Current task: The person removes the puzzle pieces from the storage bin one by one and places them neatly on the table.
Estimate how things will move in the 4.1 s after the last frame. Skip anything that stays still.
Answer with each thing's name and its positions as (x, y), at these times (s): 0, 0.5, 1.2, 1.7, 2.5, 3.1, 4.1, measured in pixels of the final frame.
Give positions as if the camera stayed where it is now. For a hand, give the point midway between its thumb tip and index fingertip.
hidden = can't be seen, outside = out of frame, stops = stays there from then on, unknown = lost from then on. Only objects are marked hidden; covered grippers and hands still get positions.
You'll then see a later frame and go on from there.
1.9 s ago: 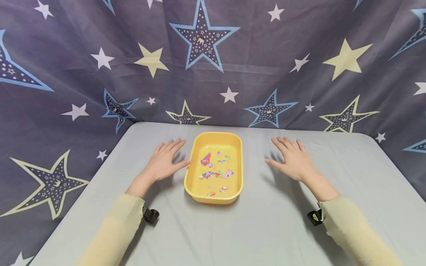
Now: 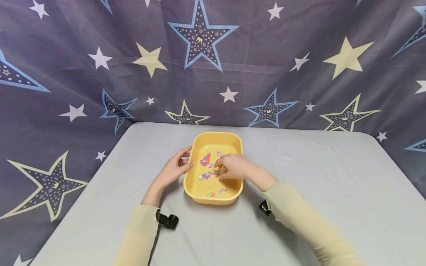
small red and green puzzle piece: (217, 174) (217, 174) (216, 173) (215, 172) (216, 165) (225, 157) (249, 146)
right hand: (213, 173) (212, 176) (211, 175) (211, 171) (210, 164) (219, 156) (243, 145)

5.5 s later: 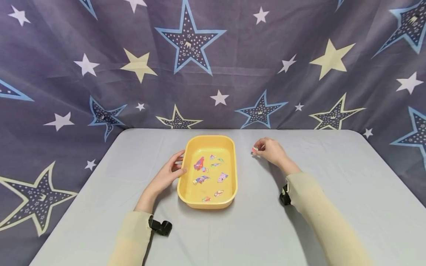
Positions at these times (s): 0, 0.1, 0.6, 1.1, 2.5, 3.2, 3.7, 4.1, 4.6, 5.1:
right hand: (250, 150) (250, 150) (252, 152) (252, 152) (232, 150) (213, 155) (200, 166) (197, 175) (196, 180) (196, 182)

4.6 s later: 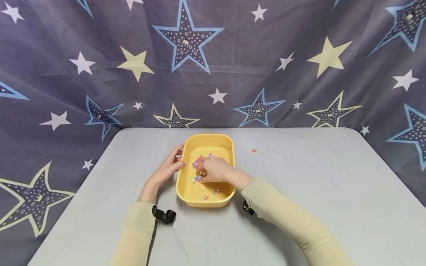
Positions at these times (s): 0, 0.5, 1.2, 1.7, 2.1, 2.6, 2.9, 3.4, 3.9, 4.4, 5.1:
long purple and white puzzle piece: (198, 179) (199, 179) (199, 177) (202, 170) (205, 166) (210, 159) (214, 156) (224, 151) (234, 147) (244, 145) (258, 146)
right hand: (195, 179) (195, 180) (197, 177) (198, 171) (200, 167) (205, 160) (208, 158) (218, 153) (230, 148) (239, 147) (253, 146)

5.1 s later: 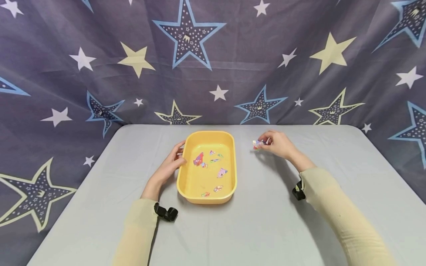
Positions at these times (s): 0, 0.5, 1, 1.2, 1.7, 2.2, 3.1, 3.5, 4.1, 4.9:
long purple and white puzzle piece: (259, 143) (265, 145) (268, 146) stops
right hand: (254, 144) (260, 146) (264, 146) (264, 148) (264, 148) (263, 145) (230, 145) (215, 148) (204, 157) (197, 164)

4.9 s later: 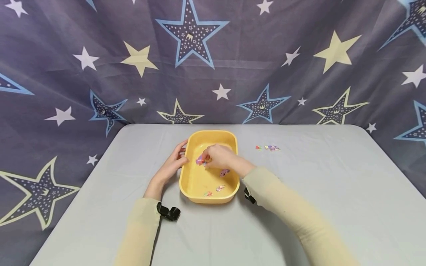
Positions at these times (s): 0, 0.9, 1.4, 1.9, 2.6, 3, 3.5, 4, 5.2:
small blue and pink puzzle piece: (206, 164) (206, 164) (205, 164) (207, 160) (220, 150) (232, 144) (249, 144) (259, 144) (282, 146)
right hand: (199, 164) (201, 166) (201, 165) (202, 160) (215, 150) (227, 143) (243, 143) (253, 143) (277, 145)

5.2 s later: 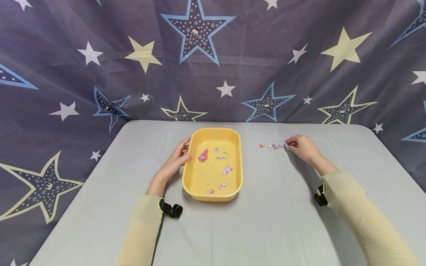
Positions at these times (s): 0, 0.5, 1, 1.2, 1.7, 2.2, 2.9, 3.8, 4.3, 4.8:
right hand: (282, 144) (283, 145) (283, 146) (284, 145) (283, 141) (269, 136) (242, 139) (215, 161) (207, 182) (206, 190)

